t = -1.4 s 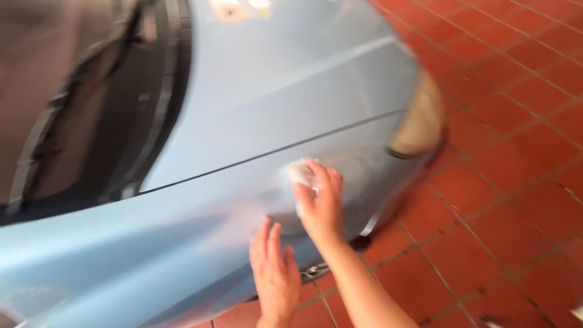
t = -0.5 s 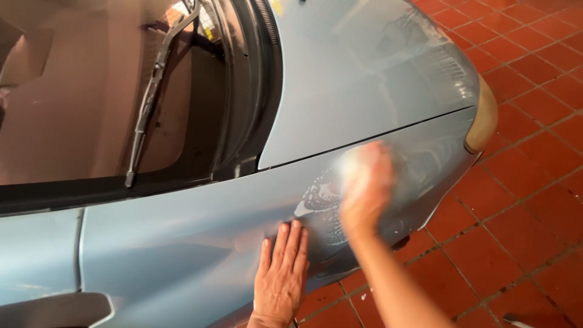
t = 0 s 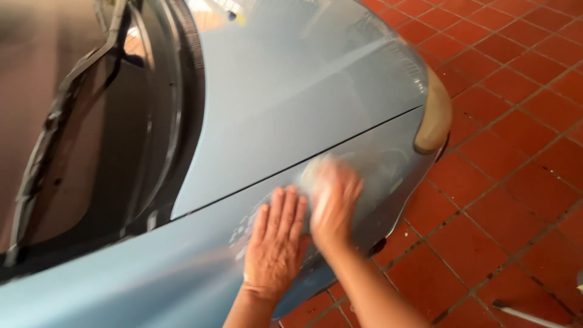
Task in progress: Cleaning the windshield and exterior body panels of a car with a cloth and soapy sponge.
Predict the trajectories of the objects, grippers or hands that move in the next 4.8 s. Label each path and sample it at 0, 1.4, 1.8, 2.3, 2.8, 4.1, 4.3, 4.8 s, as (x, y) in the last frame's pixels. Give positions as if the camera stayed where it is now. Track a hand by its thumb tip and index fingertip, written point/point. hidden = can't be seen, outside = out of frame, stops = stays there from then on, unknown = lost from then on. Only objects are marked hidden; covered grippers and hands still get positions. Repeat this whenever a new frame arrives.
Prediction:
white soapy sponge: (317, 173) (411, 189) (379, 221) (343, 261) (293, 295) outside outside outside
left hand: (305, 240)/(298, 199) (351, 242)/(360, 211) (322, 274)/(340, 244) outside/(276, 300) outside/(264, 325) outside outside outside
right hand: (323, 188)/(331, 167) (407, 189)/(423, 174) (375, 224)/(396, 209) (336, 261)/(359, 252) (307, 295)/(316, 273) outside outside outside

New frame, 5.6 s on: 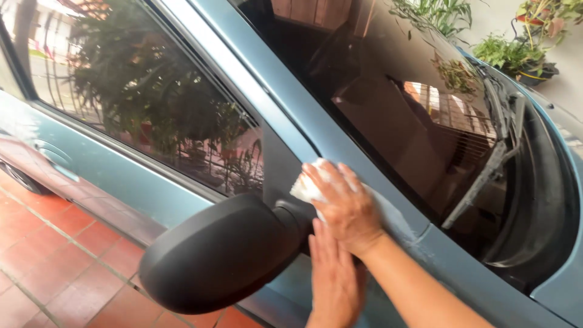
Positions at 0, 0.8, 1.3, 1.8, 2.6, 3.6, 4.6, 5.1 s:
white soapy sponge: (313, 183) (503, 300) (378, 283) (349, 309) outside outside outside outside
left hand: (363, 268)/(342, 226) outside/(387, 284) outside/(342, 311) outside/(343, 322) outside/(341, 325) outside outside outside
right hand: (321, 202)/(319, 189) (494, 295)/(506, 282) (387, 295)/(383, 280) (356, 322)/(345, 305) outside outside outside outside

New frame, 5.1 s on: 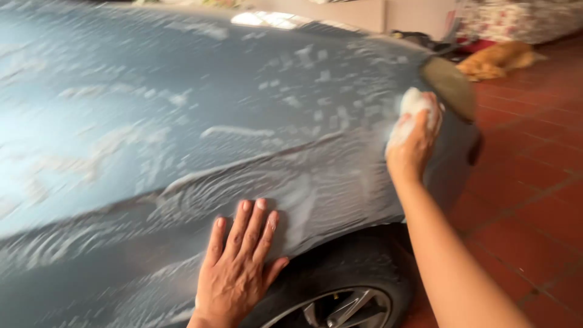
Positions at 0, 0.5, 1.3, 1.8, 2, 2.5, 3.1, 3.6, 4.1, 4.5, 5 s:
white soapy sponge: (412, 113) (132, 272) outside outside (147, 308) outside outside outside outside outside outside
left hand: (286, 260)/(271, 212) outside/(124, 326) outside outside outside outside outside outside outside outside outside
right hand: (403, 123)/(421, 106) (138, 292)/(108, 280) outside outside (154, 327)/(118, 326) outside outside outside outside outside outside

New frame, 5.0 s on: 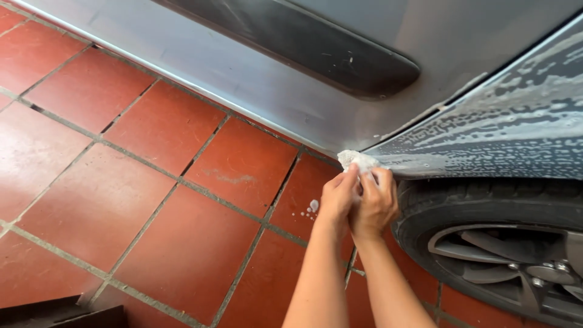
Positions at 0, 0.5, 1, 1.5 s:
white soapy sponge: (359, 164) (355, 175) (356, 179) (344, 168)
left hand: (354, 167)/(361, 178) (356, 178)/(354, 175) (352, 177)/(361, 168) (345, 166)/(353, 160)
right hand: (358, 179)/(361, 176) (428, 195)/(436, 177) (427, 199)/(424, 168) (440, 199)/(433, 167)

